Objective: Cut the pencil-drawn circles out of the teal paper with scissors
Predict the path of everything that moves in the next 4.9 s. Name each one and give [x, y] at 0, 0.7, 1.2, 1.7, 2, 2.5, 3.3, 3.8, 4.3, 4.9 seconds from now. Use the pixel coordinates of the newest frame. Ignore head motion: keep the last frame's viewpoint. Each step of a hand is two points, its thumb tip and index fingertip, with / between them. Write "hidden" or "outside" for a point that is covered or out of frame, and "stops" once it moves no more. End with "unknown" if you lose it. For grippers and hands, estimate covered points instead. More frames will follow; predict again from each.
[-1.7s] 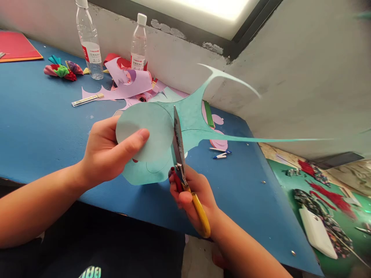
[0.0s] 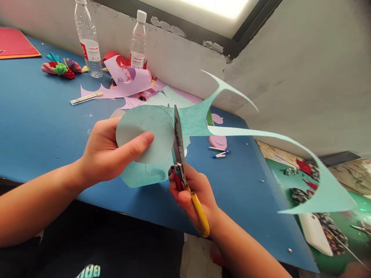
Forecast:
teal paper circle: [146, 134] [143, 131] [141, 130] [141, 132] [142, 133] [141, 132] [140, 130] [140, 129] [140, 133] [142, 137]
left hand: [168, 149]/[139, 150] [164, 147]/[140, 146] [161, 138]/[140, 143] [162, 140]/[141, 146] [162, 144]/[135, 149] [158, 137]/[138, 146] [147, 135]/[141, 141] [148, 129]/[136, 141] [156, 137]/[141, 146] [168, 149]/[132, 154]

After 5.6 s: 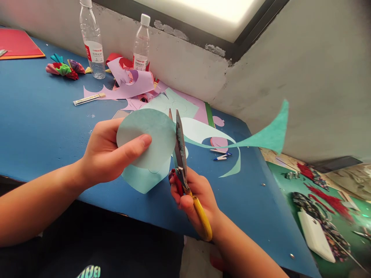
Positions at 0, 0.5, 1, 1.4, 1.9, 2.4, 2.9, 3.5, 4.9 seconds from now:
scissors with red and yellow handles: [183, 178] [182, 178] [182, 177] [181, 178] [183, 179] [183, 179] [182, 179] [182, 178] [209, 147]
teal paper sheet with cut-outs: [189, 131] [189, 126] [185, 120] [185, 120] [189, 129] [189, 127] [187, 127] [185, 126] [132, 135]
teal paper circle: [146, 138] [145, 136] [143, 134] [143, 134] [146, 140] [147, 139] [145, 136] [144, 135] [166, 159]
left hand: [164, 147]/[136, 152] [163, 144]/[137, 151] [160, 139]/[144, 144] [162, 137]/[141, 145] [160, 146]/[135, 156] [162, 146]/[134, 153] [160, 140]/[136, 150] [157, 136]/[140, 144] [171, 163]/[152, 163]
right hand: [181, 201]/[173, 188] [181, 199]/[173, 188] [179, 200]/[172, 188] [180, 201]/[173, 189] [180, 201]/[172, 188] [181, 201]/[172, 188] [181, 200]/[172, 188] [179, 201]/[174, 192] [173, 158]/[188, 158]

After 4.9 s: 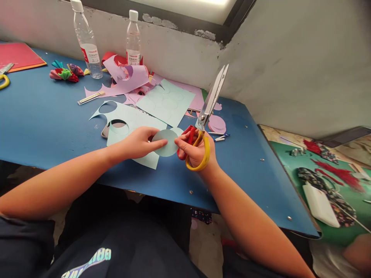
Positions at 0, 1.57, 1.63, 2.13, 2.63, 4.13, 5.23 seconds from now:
scissors with red and yellow handles: [201, 125] [195, 125] [194, 126] [212, 106] hidden [165, 143] [167, 140]
teal paper sheet with cut-outs: [132, 124] [135, 133] [135, 134] [153, 104] [142, 122] [144, 95] [146, 105]
teal paper circle: [166, 143] [178, 128] stops
left hand: [169, 144]/[153, 146] [126, 112]/[127, 104] [124, 112]/[125, 106] [131, 99]/[130, 80] [138, 106]/[140, 93] [127, 90]/[115, 96] [142, 112]/[134, 99]
right hand: [170, 138]/[184, 139] [181, 129]/[193, 134] [179, 129]/[192, 134] [186, 117]/[197, 129] unknown

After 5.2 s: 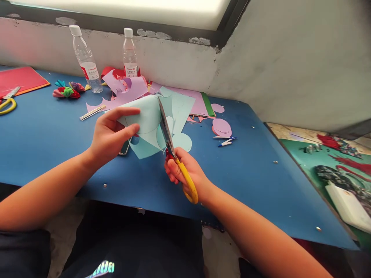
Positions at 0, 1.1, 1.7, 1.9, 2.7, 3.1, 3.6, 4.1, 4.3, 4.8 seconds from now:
left hand: [144, 127]/[135, 114] [146, 139]/[140, 119] [149, 142]/[152, 132] [149, 143]/[153, 133] [141, 144]/[153, 129] [142, 144]/[154, 129] [141, 145]/[153, 129] [142, 146]/[152, 129] [143, 148]/[152, 129] [145, 150]/[154, 129]
right hand: [165, 159]/[169, 164] [169, 162]/[164, 165] [171, 160]/[166, 163] [171, 160]/[166, 163] [173, 165]/[165, 166] stops

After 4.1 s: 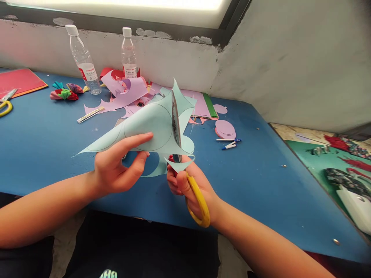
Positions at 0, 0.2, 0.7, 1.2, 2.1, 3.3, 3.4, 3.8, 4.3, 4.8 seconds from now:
left hand: [141, 153]/[152, 134] [142, 155]/[151, 134] [144, 156]/[153, 135] [142, 156]/[152, 135] [138, 152]/[151, 134] [134, 148]/[153, 142] [133, 147]/[152, 141] [131, 144]/[151, 142] [137, 150]/[150, 145] [135, 148]/[152, 145]
right hand: [174, 170]/[165, 170] [173, 173]/[166, 171] [175, 173]/[165, 171] [176, 174]/[166, 171] [175, 176]/[171, 176] stops

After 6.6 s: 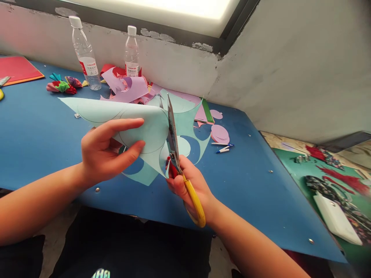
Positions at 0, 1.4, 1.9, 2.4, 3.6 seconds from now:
teal paper sheet with cut-outs: [148, 130] [145, 128] [145, 128] [140, 124] [135, 123]
left hand: [140, 152]/[140, 125] [142, 153]/[130, 109] [140, 147]/[129, 107] [139, 168]/[121, 102] [131, 142]/[122, 101]

